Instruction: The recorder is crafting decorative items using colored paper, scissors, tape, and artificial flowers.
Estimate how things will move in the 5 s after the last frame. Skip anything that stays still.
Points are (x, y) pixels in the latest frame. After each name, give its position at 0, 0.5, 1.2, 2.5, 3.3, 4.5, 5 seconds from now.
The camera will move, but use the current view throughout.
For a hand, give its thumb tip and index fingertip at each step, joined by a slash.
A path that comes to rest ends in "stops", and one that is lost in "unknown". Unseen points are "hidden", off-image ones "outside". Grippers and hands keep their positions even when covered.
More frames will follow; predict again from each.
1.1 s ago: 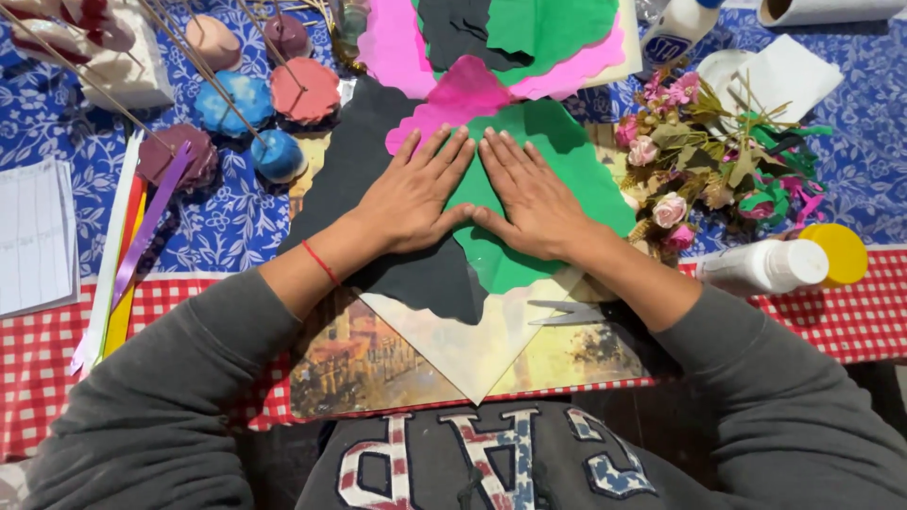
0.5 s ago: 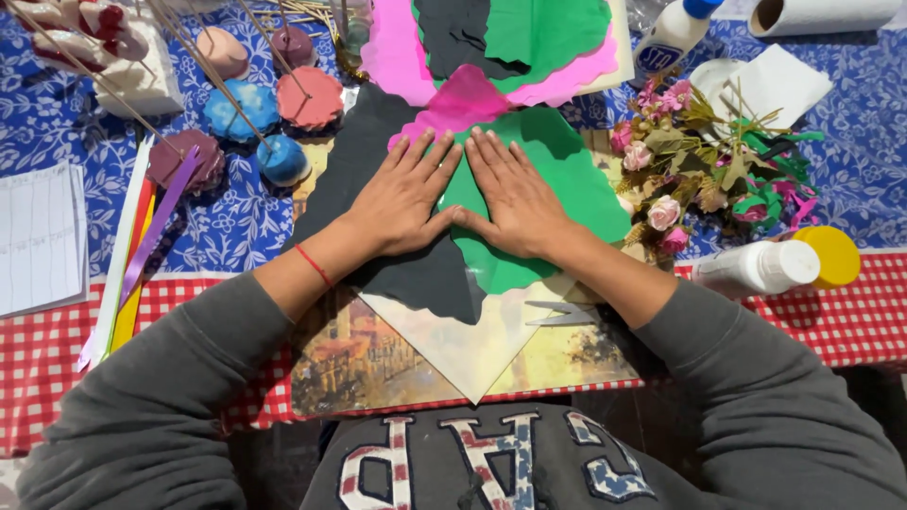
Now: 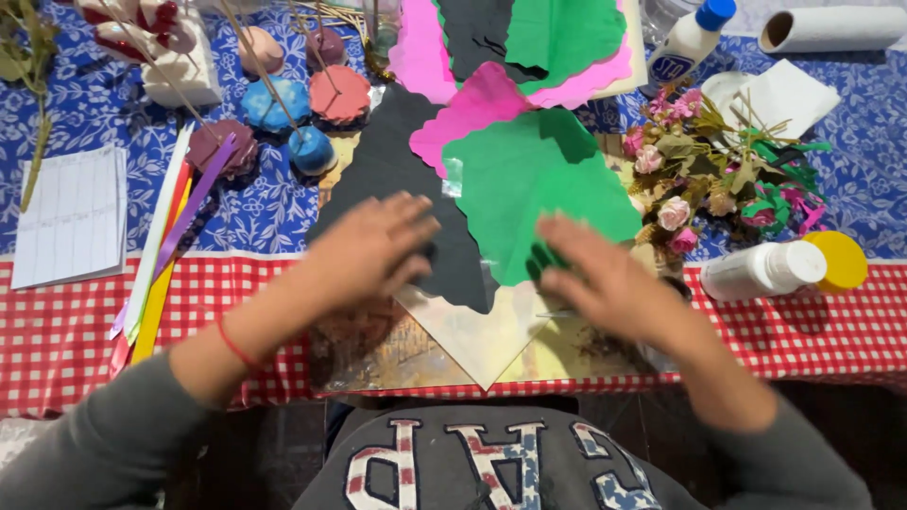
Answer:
artificial pink rose sprig with leaves: hidden hidden hidden (715, 81) (518, 218) (368, 248) (449, 247)
black-handled scissors: (611, 315) (623, 316) (670, 333) stops
left hand: (423, 257)/(427, 216) (460, 293)/(479, 233) (464, 332)/(495, 264) (433, 223)/(443, 192) (544, 280)/(557, 231) (393, 289)/(407, 243) (436, 288)/(441, 228)
right hand: (548, 275)/(539, 221) (618, 333)/(609, 307) (776, 191)/(775, 170) (903, 121)/outside (625, 210)/(650, 147) unknown

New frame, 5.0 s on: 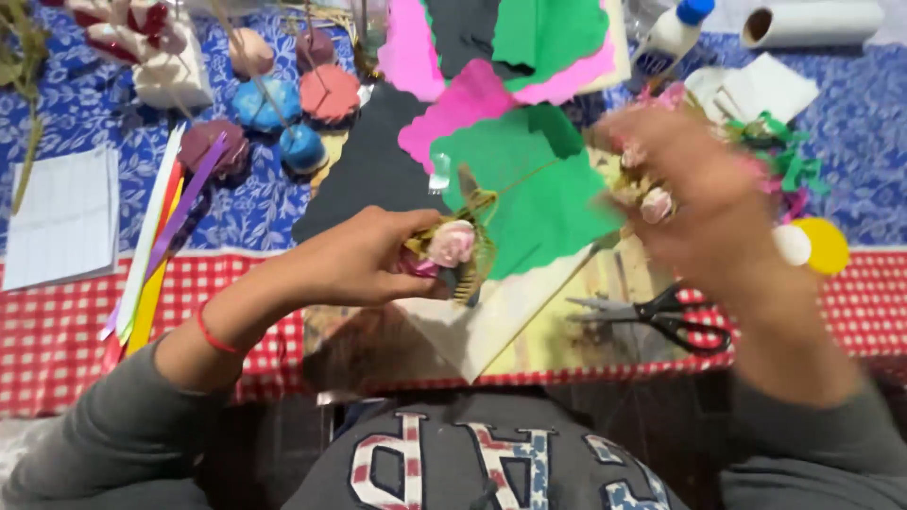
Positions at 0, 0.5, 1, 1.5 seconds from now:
artificial pink rose sprig with leaves: (453, 244) (485, 174) (491, 185) (502, 201)
left hand: (437, 286)/(446, 224) (442, 203)/(458, 127) (497, 244)/(499, 210) (494, 242)/(494, 232)
right hand: (616, 183)/(624, 119) (510, 244)/(506, 233) (505, 259)/(505, 253) (501, 255)/(501, 253)

